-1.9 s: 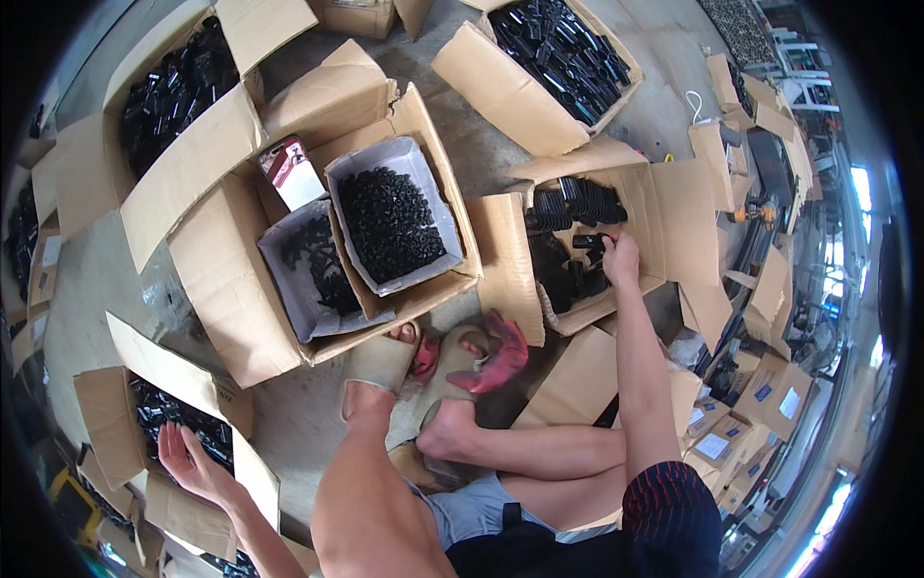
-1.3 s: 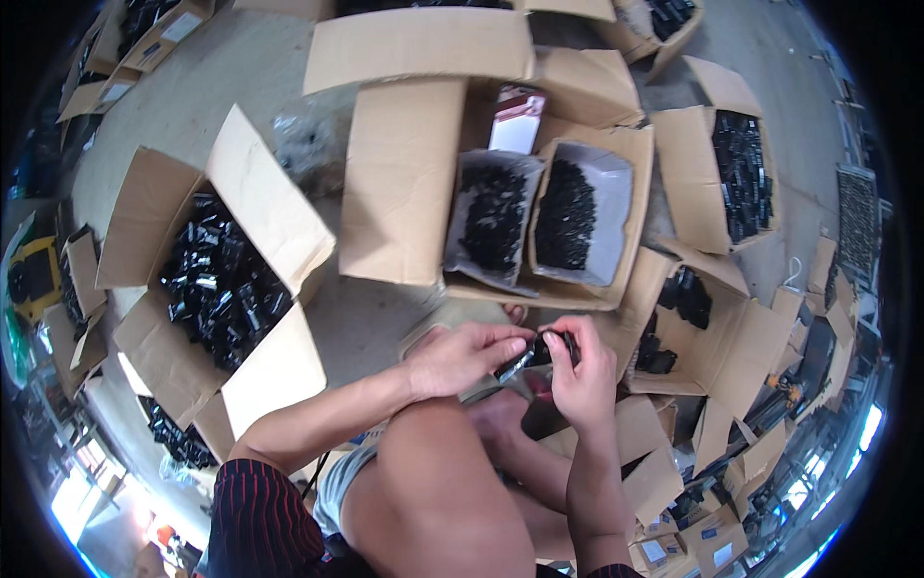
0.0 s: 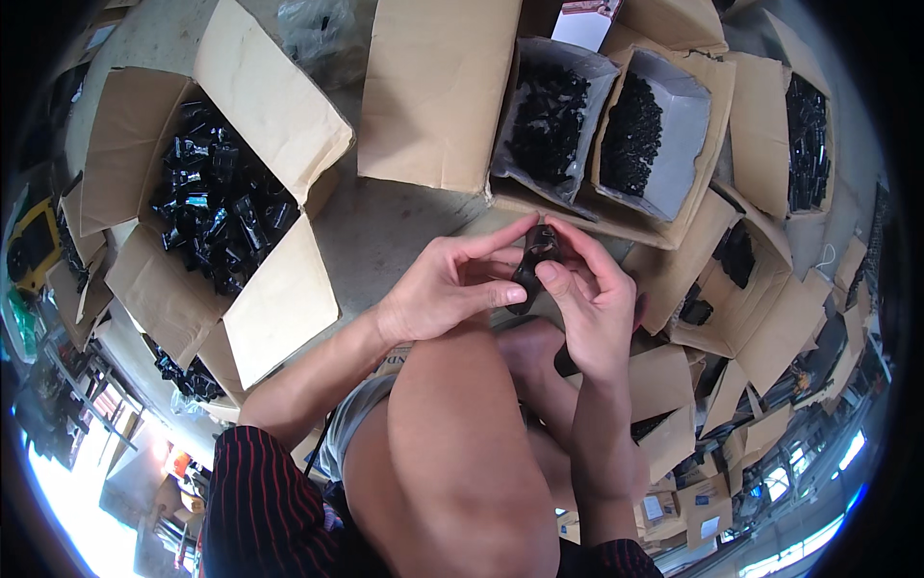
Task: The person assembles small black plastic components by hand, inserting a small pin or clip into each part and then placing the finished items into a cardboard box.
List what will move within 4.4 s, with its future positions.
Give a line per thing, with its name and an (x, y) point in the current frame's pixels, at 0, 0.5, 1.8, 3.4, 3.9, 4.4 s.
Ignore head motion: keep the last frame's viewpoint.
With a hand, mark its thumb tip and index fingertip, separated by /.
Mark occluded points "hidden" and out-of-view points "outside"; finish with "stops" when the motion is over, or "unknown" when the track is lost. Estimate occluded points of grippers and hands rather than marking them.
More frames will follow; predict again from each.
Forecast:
black plastic clamp with ring: (534, 264) (551, 274) (493, 183) (574, 201) (548, 183) (545, 175)
left hand: (522, 297)/(534, 215) (539, 323)/(562, 234) (506, 201)/(478, 140) (561, 235)/(563, 186) (543, 220)/(538, 189) (541, 216)/(533, 184)
right hand: (537, 265)/(548, 220) (548, 293)/(573, 237) (561, 172)/(568, 166) (580, 216)/(571, 197) (606, 162)/(609, 150) (606, 157)/(605, 153)

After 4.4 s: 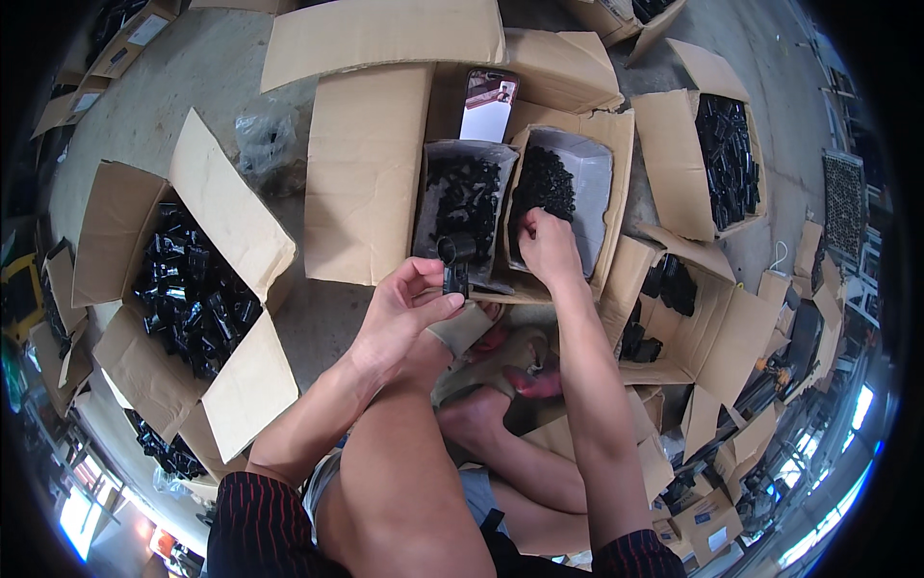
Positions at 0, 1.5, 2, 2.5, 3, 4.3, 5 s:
small black nut: hidden (501, 266) (481, 273) stops
right hand: (525, 230)/(525, 226) (512, 270)/(505, 256) (481, 281)/(489, 263) (480, 278)/(487, 264) (484, 281)/(492, 268) (481, 280)/(485, 268) (477, 278)/(483, 282)

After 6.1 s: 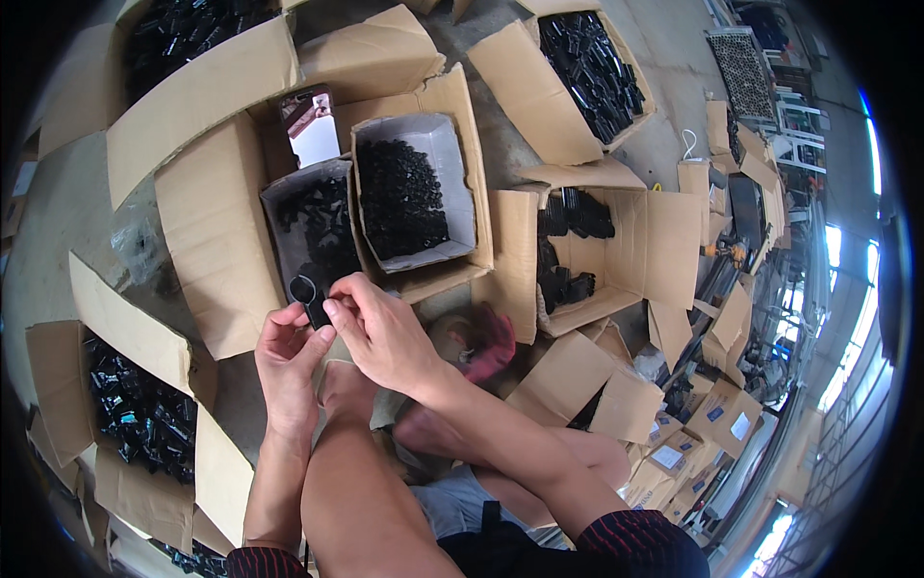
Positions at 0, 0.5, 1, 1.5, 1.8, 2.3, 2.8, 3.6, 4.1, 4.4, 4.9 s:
black plastic clamp with ring: (310, 299) (145, 399) (146, 427) (135, 404) hidden hidden hidden hidden hidden hidden hidden
black plastic clamp with ring: hidden hidden (586, 289) (599, 280) (606, 264) (400, 343) (373, 360) (362, 362) (293, 349) (295, 346) (297, 321)
left hand: (332, 332)/(307, 308) (152, 424)/(141, 404) (137, 432)/(137, 418) (137, 406)/(132, 404) (177, 412)/(153, 407) (399, 370)/(393, 357) (370, 380)/(368, 327) (380, 401)/(351, 331) (305, 363)/(274, 319) (300, 360)/(272, 303) (307, 335)/(275, 289)
right hand: (335, 299)/(346, 310) (581, 240)/(580, 251) (597, 284)/(593, 275) (601, 282)/(603, 274) (614, 279)/(618, 274) (434, 332)/(417, 325) (377, 347)/(372, 316) (365, 372)/(354, 310) (309, 214)/(306, 199) (314, 216)/(315, 208) (330, 305)/(327, 292)

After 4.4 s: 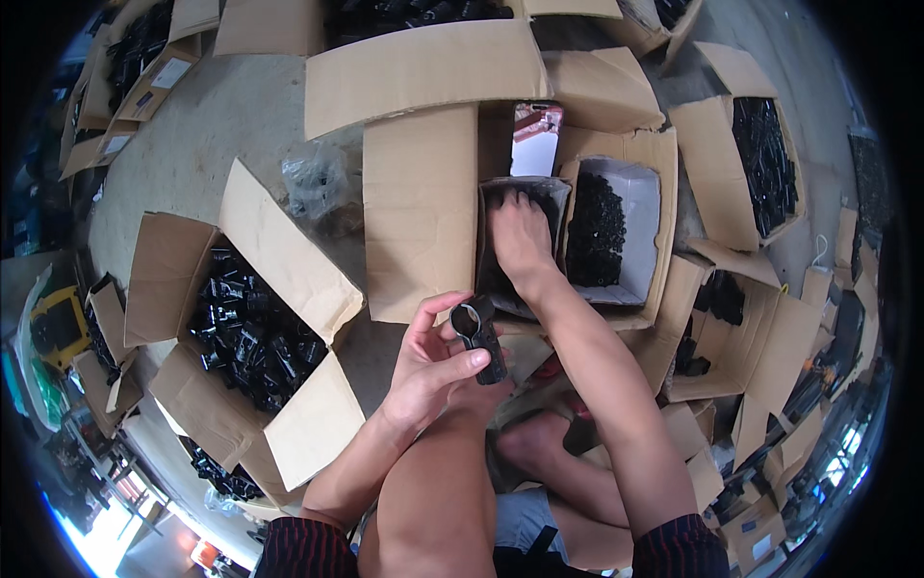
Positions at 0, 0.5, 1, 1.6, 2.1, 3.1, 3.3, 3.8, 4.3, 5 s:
black plastic clamp with ring: (479, 338) (483, 314) (527, 326) (534, 331) (535, 318) (515, 295) stops
small black bolt: hidden (509, 313) (545, 331) (545, 343) hidden hidden hidden hidden hidden hidden
left hand: (484, 354)/(465, 290) (492, 331)/(465, 277) (535, 360)/(513, 288) (543, 362)/(534, 302) (530, 340)/(538, 312) (526, 332)/(512, 297) stops
right hand: (502, 217)/(502, 209) (527, 312)/(526, 299) (549, 336)/(554, 324) (547, 352)/(553, 335) (536, 330)/(535, 316) (541, 307)/(549, 296) (529, 308)/(536, 299) (526, 312)/(532, 305) (526, 310)/(534, 303) (536, 311)/(538, 303)

